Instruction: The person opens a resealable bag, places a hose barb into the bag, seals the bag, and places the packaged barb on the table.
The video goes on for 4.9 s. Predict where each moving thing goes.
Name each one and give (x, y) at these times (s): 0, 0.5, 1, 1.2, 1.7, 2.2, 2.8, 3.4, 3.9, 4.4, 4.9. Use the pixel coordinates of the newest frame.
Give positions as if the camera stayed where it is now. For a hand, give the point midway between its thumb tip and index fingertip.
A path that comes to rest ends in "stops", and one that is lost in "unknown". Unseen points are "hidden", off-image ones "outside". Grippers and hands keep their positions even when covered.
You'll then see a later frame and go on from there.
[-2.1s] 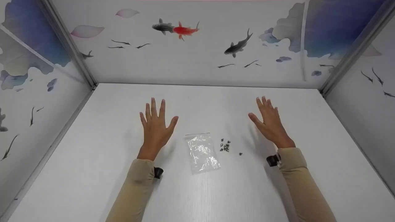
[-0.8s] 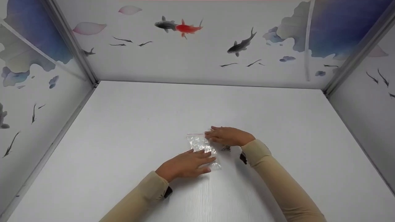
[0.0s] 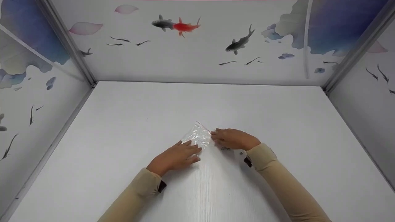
clear resealable plastic bag: (196, 138) (195, 134) (194, 134) (195, 133) (191, 133) stops
right hand: (216, 140) (217, 145) (215, 149) (217, 143) (220, 132) (217, 133) (213, 137) stops

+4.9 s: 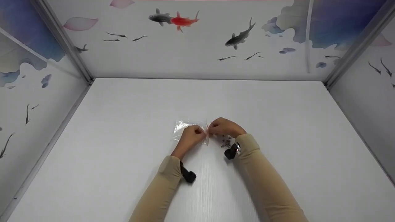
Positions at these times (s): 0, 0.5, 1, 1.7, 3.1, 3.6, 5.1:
clear resealable plastic bag: (191, 130) (192, 129) (199, 130) (202, 130) stops
left hand: (207, 136) (205, 131) (199, 129) (197, 132) (204, 129) (209, 133) (209, 133)
right hand: (212, 133) (212, 132) (214, 133) (217, 132) (220, 134) (218, 135) (226, 139)

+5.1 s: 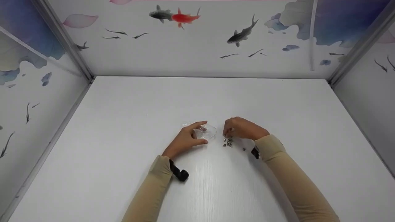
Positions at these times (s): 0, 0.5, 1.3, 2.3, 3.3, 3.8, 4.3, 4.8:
small metal hose barb: (225, 135) (224, 135) (217, 128) (215, 127) hidden hidden hidden hidden
right hand: (227, 138) (226, 137) (220, 130) (219, 131) (234, 138) (233, 140) (233, 138) (229, 134)

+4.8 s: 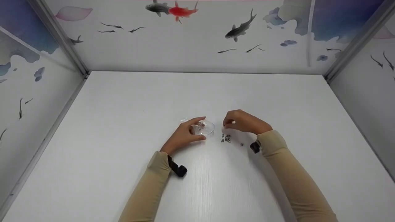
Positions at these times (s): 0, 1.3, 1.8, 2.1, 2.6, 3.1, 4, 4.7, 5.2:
small metal hose barb: (224, 127) (207, 126) hidden hidden hidden hidden hidden hidden hidden
small metal hose barb: (242, 144) (242, 144) (242, 144) (242, 144) (242, 144) (242, 144) (238, 142) (229, 132) (219, 128)
right hand: (227, 129) (210, 128) (222, 131) (229, 134) (240, 143) (244, 147) (242, 143) (232, 135) (222, 129)

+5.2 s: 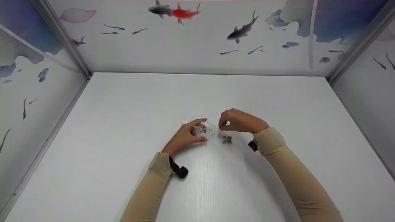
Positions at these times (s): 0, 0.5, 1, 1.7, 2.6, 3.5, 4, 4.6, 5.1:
small metal hose barb: (220, 129) (211, 128) (207, 130) stops
small metal hose barb: (230, 138) (230, 138) (230, 138) (230, 138) (230, 137) (230, 137) (229, 135) (226, 132) (216, 131)
right hand: (223, 130) (214, 130) (212, 131) (223, 133) (233, 139) (233, 139) (232, 137) (229, 133) (219, 131)

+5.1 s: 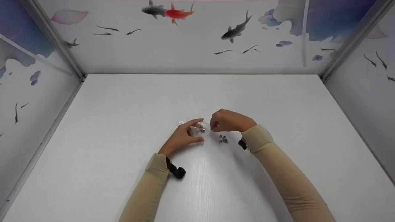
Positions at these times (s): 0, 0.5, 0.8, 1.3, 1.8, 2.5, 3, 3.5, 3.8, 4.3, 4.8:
small metal hose barb: (221, 136) (221, 136) (221, 136) (221, 136) (221, 136) (220, 136) (220, 136) (220, 135) (219, 134) (217, 128) (212, 124)
right hand: (216, 131) (210, 130) (211, 129) (219, 131) (223, 135) (222, 136) (223, 136) (223, 135) (223, 134) (221, 129) (216, 126)

